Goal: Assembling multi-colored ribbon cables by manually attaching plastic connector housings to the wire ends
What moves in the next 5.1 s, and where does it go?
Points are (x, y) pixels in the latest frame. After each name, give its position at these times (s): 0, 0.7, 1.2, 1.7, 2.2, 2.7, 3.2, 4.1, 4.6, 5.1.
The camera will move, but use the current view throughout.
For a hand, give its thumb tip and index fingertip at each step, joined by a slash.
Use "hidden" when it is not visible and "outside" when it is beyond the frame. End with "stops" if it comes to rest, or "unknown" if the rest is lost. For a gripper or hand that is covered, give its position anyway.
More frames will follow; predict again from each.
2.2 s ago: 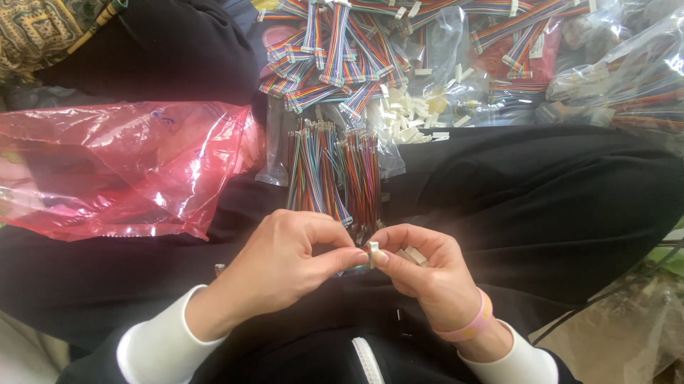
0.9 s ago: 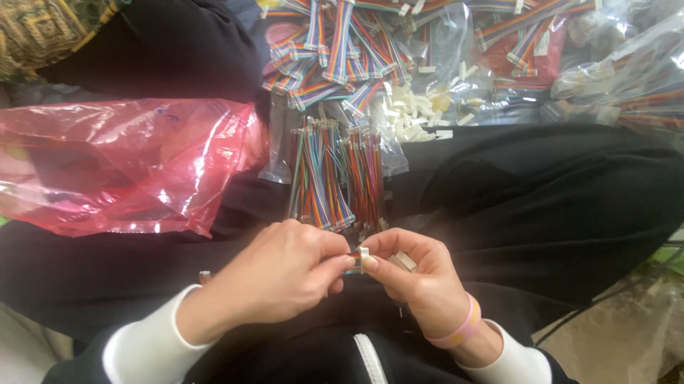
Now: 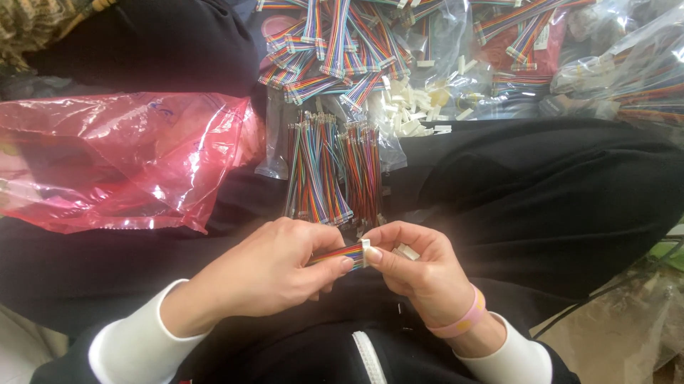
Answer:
rainbow ribbon cable: (331, 257) (346, 242) (349, 26) stops
rainbow ribbon cable: hidden hidden hidden (382, 181) (376, 175) (379, 162) (366, 164) (334, 199) (347, 257) (351, 234)
white connector housing: (366, 253) (383, 238) hidden hidden hidden hidden hidden hidden hidden hidden
handful of white connector housings: (406, 252) (420, 244) (421, 250) (421, 257) (422, 264) hidden hidden hidden hidden (430, 236)
left hand: (345, 264)/(327, 280) (333, 254)/(326, 250) (368, 134)/(363, 116) (377, 206)/(392, 216) (387, 216)/(408, 221) (386, 228)/(404, 213) (381, 191)/(394, 200) (332, 141)/(352, 134) (386, 222)/(397, 228) (376, 215)/(389, 216)
right hand: (374, 257)/(369, 247) (390, 243)/(385, 234) (384, 222)/(397, 220) (401, 227)/(394, 231) (409, 239)/(405, 254) (391, 240)/(383, 254) (380, 242)/(381, 261) (366, 267)/(339, 260) (406, 199)/(374, 202) (425, 175)/(383, 189)

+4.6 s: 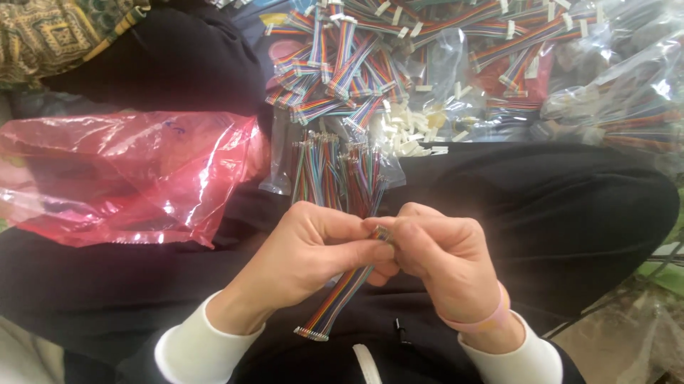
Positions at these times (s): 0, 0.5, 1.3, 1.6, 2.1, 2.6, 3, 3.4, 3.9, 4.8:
rainbow ribbon cable: (345, 284) (351, 259) (331, 300) (322, 307) (324, 309) (306, 302) (305, 301) (302, 298) (350, 276) (346, 260)
white connector housing: hidden hidden (386, 240) (366, 259) (368, 282) (377, 281) (373, 279) (373, 275) (371, 270) (375, 259)
handful of white connector housings: hidden (425, 263) (402, 269) (390, 289) (398, 281) (411, 275) (409, 275) (414, 271) (412, 269) (415, 262)
left hand: (383, 251)/(393, 256) (373, 243)/(386, 243) (371, 277)/(381, 282) (365, 285)/(377, 291) (361, 303)/(371, 310) (355, 296)/(351, 309) (354, 294)/(348, 307) (354, 289)/(348, 303) (355, 281)/(350, 298) (360, 273)/(346, 286)
right hand: (402, 228)/(372, 230) (420, 205)/(380, 217) (389, 242)/(375, 237) (374, 261)/(359, 258) (377, 291)/(363, 256) (389, 285)/(374, 274) (387, 285)/(370, 271) (383, 281)/(372, 271) (378, 276)/(370, 266) (383, 266)/(377, 257)

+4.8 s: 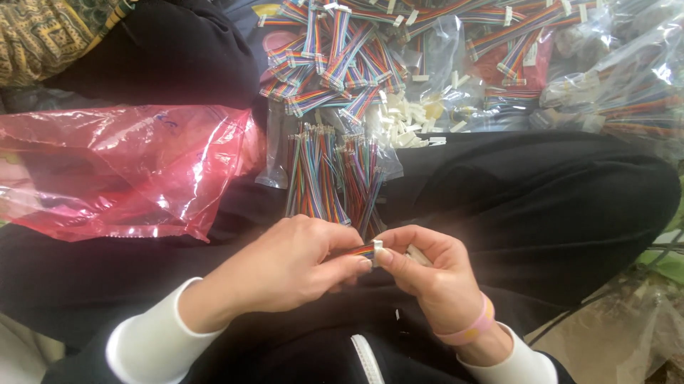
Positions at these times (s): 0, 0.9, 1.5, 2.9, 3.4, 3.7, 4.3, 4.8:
rainbow ribbon cable: (347, 254) (347, 85) (380, 75) stops
rainbow ribbon cable: hidden hidden (371, 207) (343, 276) (333, 282) (351, 252) (321, 271) (313, 288)
white connector housing: (377, 253) (364, 42) (377, 29) stops
white connector housing: hidden hidden hidden hidden hidden hidden (370, 224) (361, 245)
handful of white connector housings: (417, 255) (439, 227) hidden hidden hidden hidden (392, 242) (384, 272)
left hand: (362, 266)/(347, 279) (369, 156)/(356, 153) (364, 188)/(358, 199) (387, 238)/(393, 251) (384, 243)/(389, 253) (377, 235)/(390, 237) (359, 237)/(370, 244) (359, 269)/(368, 276)
right hand: (384, 258)/(379, 250) (430, 188)/(420, 190) (381, 240)/(373, 246) (423, 208)/(390, 211) (389, 217)/(375, 225) (405, 210)/(377, 215) (395, 230)/(377, 199) (377, 255)/(370, 239)

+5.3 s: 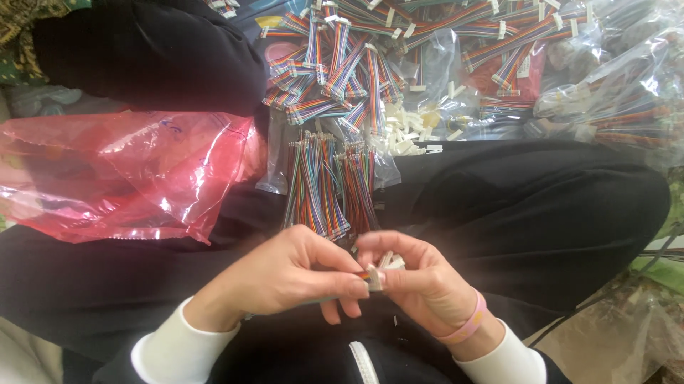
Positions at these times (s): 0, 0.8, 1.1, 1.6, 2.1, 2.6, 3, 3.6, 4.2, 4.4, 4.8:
rainbow ribbon cable: (315, 297) (338, 284) (340, 282) (317, 281) (319, 274) (312, 271) (311, 269) (306, 273) (361, 256) (363, 258) (360, 241)
white connector housing: (374, 276) (380, 245) (387, 244) (391, 255) (389, 258) (387, 255) (383, 255) (376, 256) (373, 252) (369, 255) (381, 242)
handful of white connector housings: (392, 262) (400, 258) hidden hidden hidden hidden hidden (415, 251) (413, 253) (409, 257) (418, 247)
left hand: (358, 290)/(365, 298) (362, 239)/(377, 247) (361, 226)/(376, 232) (371, 271)/(366, 283) (367, 271)/(360, 282) (367, 269)/(358, 278) (364, 268)/(355, 278) (361, 268)/(353, 279) (353, 262)/(339, 288) (352, 263)/(334, 286) (355, 253)/(333, 263)
right hand: (382, 280)/(365, 244) (382, 261)/(380, 240) (387, 267)/(375, 244) (401, 264)/(386, 248) (402, 263)/(385, 249) (400, 259)/(387, 246) (396, 261)/(379, 248) (388, 260)/(376, 251) (376, 261)/(371, 253) (372, 264)/(367, 258) (386, 249)/(379, 237)

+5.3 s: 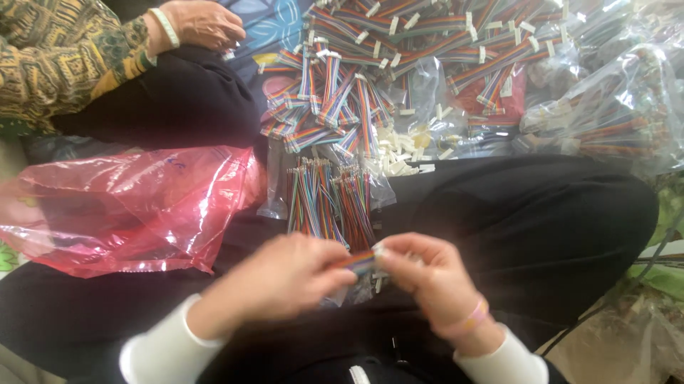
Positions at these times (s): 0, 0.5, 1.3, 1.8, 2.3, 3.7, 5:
rainbow ribbon cable: (347, 262) (314, 62) (326, 51) stops
rainbow ribbon cable: hidden hidden (352, 214) (352, 210) (346, 224) (351, 289) (331, 294)
left hand: (345, 280)/(338, 280) (339, 184)/(338, 163) (380, 264)/(395, 253) (356, 211)/(373, 210) (328, 176)/(348, 164) (379, 253)/(392, 251) (376, 252)/(386, 260)
right hand: (388, 262)/(380, 251) (367, 254)/(377, 252) (378, 272)/(371, 287) (376, 275)/(372, 285) (369, 291)/(353, 286) (379, 230)/(361, 229) (391, 224)/(366, 235)

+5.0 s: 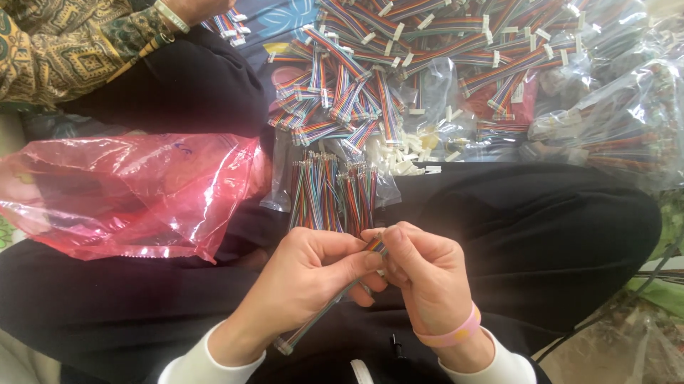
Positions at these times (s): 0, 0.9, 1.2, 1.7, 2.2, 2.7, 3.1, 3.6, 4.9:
rainbow ribbon cable: (329, 301) (315, 307) (315, 312) (321, 328) (303, 314) (301, 311) (299, 306) (302, 307) (342, 268)
white connector housing: hidden (377, 258) (367, 275) (369, 294) (378, 289) (376, 288) (375, 287) (373, 285) (373, 267)
handful of white connector housings: hidden (400, 265) (393, 302) (402, 286) (407, 295) (412, 304) (412, 280) (411, 279) (409, 272)
left hand: (377, 260)/(387, 269) (356, 286)/(362, 293) (357, 290)/(364, 299) (363, 323)/(375, 327) (357, 304)/(354, 316) (357, 303)/(351, 315) (355, 299)/(349, 311) (355, 296)/(347, 312) (352, 278)/(333, 288)
right hand: (394, 232)/(367, 242) (385, 266)/(368, 234) (373, 280)/(362, 270) (380, 304)/(368, 296) (392, 289)/(376, 283) (388, 288)/(374, 279) (386, 290)/(372, 281) (386, 288)/(376, 280) (380, 274)/(373, 264)

